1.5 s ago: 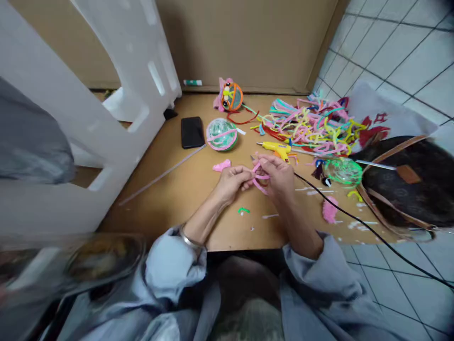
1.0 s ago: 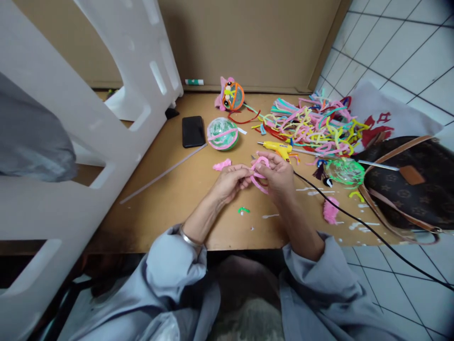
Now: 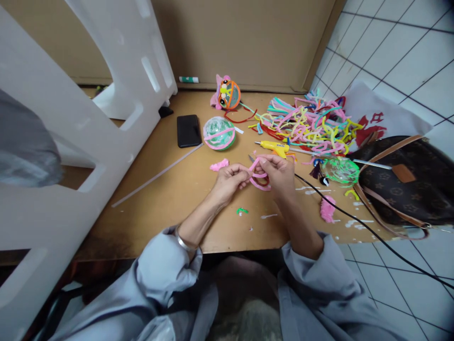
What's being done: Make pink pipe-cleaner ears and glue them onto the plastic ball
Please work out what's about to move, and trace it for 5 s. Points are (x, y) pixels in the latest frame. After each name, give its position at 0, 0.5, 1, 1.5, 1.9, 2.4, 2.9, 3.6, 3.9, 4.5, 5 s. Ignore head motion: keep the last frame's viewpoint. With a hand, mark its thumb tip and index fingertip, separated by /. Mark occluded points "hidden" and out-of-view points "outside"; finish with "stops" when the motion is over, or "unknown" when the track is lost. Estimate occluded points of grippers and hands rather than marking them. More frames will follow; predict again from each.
pink pipe cleaner loop: (258, 173) (253, 169) (254, 168) (253, 168) (254, 169) (256, 169) (257, 169) (252, 163) (251, 164) (254, 166) (259, 173)
left hand: (251, 175)/(250, 176) (248, 171)/(247, 173) (250, 173)/(249, 174) (248, 171)/(248, 173) (249, 172)/(249, 175) (249, 171)/(247, 174) (254, 171)/(250, 174) (248, 165)/(245, 169) (249, 166)/(245, 171) (253, 168)/(248, 165) (252, 172)/(258, 169)
right hand: (258, 157)/(256, 159) (258, 160)/(252, 157) (262, 161)/(256, 161) (259, 159)/(255, 159) (260, 162)/(252, 161) (262, 154)/(260, 168) (263, 150)/(263, 165) (254, 159)/(258, 162) (252, 159)/(256, 163) (255, 159)/(255, 159) (259, 157)/(258, 164)

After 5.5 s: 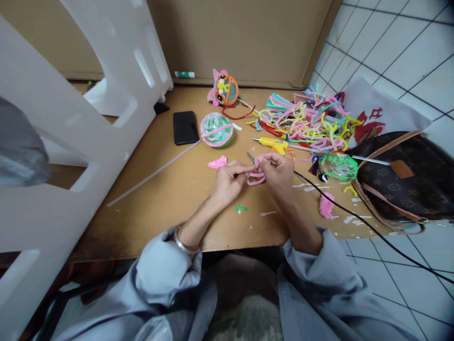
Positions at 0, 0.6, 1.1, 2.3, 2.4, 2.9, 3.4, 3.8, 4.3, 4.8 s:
pink pipe cleaner loop: (257, 173) (255, 168) (257, 170) (258, 173) (258, 173) (258, 171) (256, 165) (259, 164) (258, 162) (240, 149)
left hand: (250, 172)/(259, 171) (248, 167)/(252, 162) (255, 171)/(255, 169) (251, 174)/(262, 169) (251, 175)/(262, 170) (254, 173)/(258, 168) (255, 167)/(246, 165) (256, 166)/(249, 166) (255, 165)/(250, 170) (240, 152)/(235, 162)
right hand: (258, 157)/(257, 164) (262, 147)/(257, 165) (258, 155)/(259, 157) (261, 158)/(260, 161) (261, 157)/(261, 160) (260, 153)/(260, 158) (269, 144)/(261, 154) (248, 161)/(256, 169) (250, 158)/(255, 169) (247, 163)/(246, 168)

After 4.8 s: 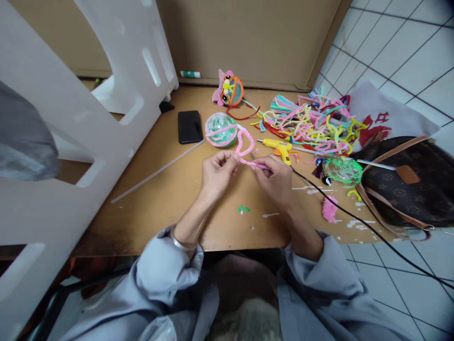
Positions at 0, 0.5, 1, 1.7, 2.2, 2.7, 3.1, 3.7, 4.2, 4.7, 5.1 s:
pink pipe cleaner loop: (245, 150) (249, 161) (267, 185) (255, 153) (256, 153) (255, 152) (255, 152) (251, 153) (253, 152) (253, 154) (246, 150)
left hand: (245, 153)/(239, 162) (240, 167)/(240, 175) (256, 186)/(263, 193) (255, 161)/(247, 166) (252, 162)/(246, 169) (250, 162)/(247, 170) (250, 161)/(249, 169) (253, 158)/(248, 166) (253, 159)/(248, 171) (249, 156)/(248, 169) (252, 158)/(246, 164)
right hand: (251, 164)/(250, 169) (256, 162)/(250, 163) (261, 165)/(258, 165) (252, 170)/(251, 168) (249, 163)/(254, 170) (248, 162)/(253, 172) (249, 160)/(253, 172) (250, 162)/(249, 171) stops

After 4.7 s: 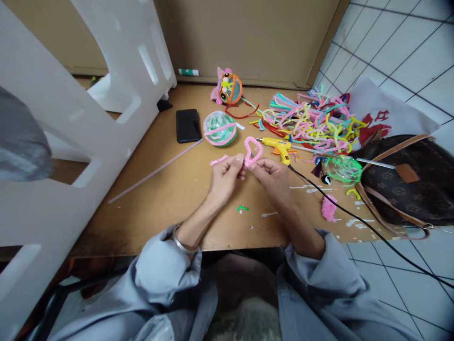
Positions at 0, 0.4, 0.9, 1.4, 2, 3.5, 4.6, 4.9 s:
pink pipe cleaner loop: (252, 152) (245, 149) (245, 152) (250, 159) (267, 188) (251, 152) (247, 156) (248, 155)
left hand: (247, 155)/(247, 168) (250, 157)/(245, 163) (251, 157)/(241, 167) (246, 166)/(241, 177) (262, 191)/(267, 199) (254, 161)/(248, 168) (253, 161)/(246, 172) (248, 154)/(249, 168)
right hand: (248, 164)/(249, 173) (246, 163)/(249, 170) (266, 148)/(261, 159) (254, 162)/(255, 163) (258, 167)/(263, 171) (247, 163)/(250, 168) (248, 166)/(248, 172) (248, 160)/(251, 171)

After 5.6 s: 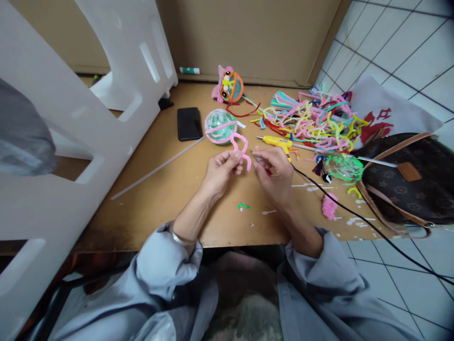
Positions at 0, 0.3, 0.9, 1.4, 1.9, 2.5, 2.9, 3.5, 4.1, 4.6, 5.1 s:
pink pipe cleaner loop: (240, 150) (245, 152) (248, 153) (254, 155) (255, 154) (254, 156) (254, 157) (253, 157) (252, 155) (250, 157) (253, 154)
left hand: (247, 151)/(242, 162) (253, 155)/(245, 168) (256, 159)/(249, 170) (260, 161)/(256, 174) (257, 158)/(257, 173) (253, 156)/(248, 161) (254, 156)/(245, 161) (252, 153)/(252, 166) (253, 155)/(251, 159) (251, 153)/(248, 167) (244, 148)/(247, 153)
right hand: (255, 162)/(250, 157) (250, 162)/(247, 164) (250, 161)/(254, 163) (251, 158)/(256, 161) (251, 156)/(253, 159) (252, 158)/(252, 163) (253, 159)/(252, 163) (251, 160)/(252, 164) (246, 163)/(250, 155) (244, 160)/(248, 165) (249, 158)/(252, 165)

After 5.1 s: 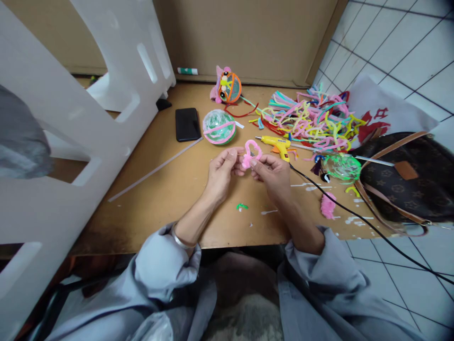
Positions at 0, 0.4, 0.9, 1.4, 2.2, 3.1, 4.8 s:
pink pipe cleaner loop: (251, 154) (250, 155) (252, 154) (250, 157) (248, 156) (248, 154) (240, 150)
left hand: (242, 148)/(245, 154) (248, 156)/(247, 165) (250, 159)/(251, 159) (247, 162)/(244, 164) (250, 157)/(246, 165) (251, 158)/(247, 165) (245, 153)/(240, 160)
right hand: (247, 158)/(250, 165) (245, 160)/(246, 169) (248, 157)/(249, 166) (243, 161)/(245, 170) (247, 160)/(249, 170) (247, 158)/(250, 169) (257, 160)/(253, 167)

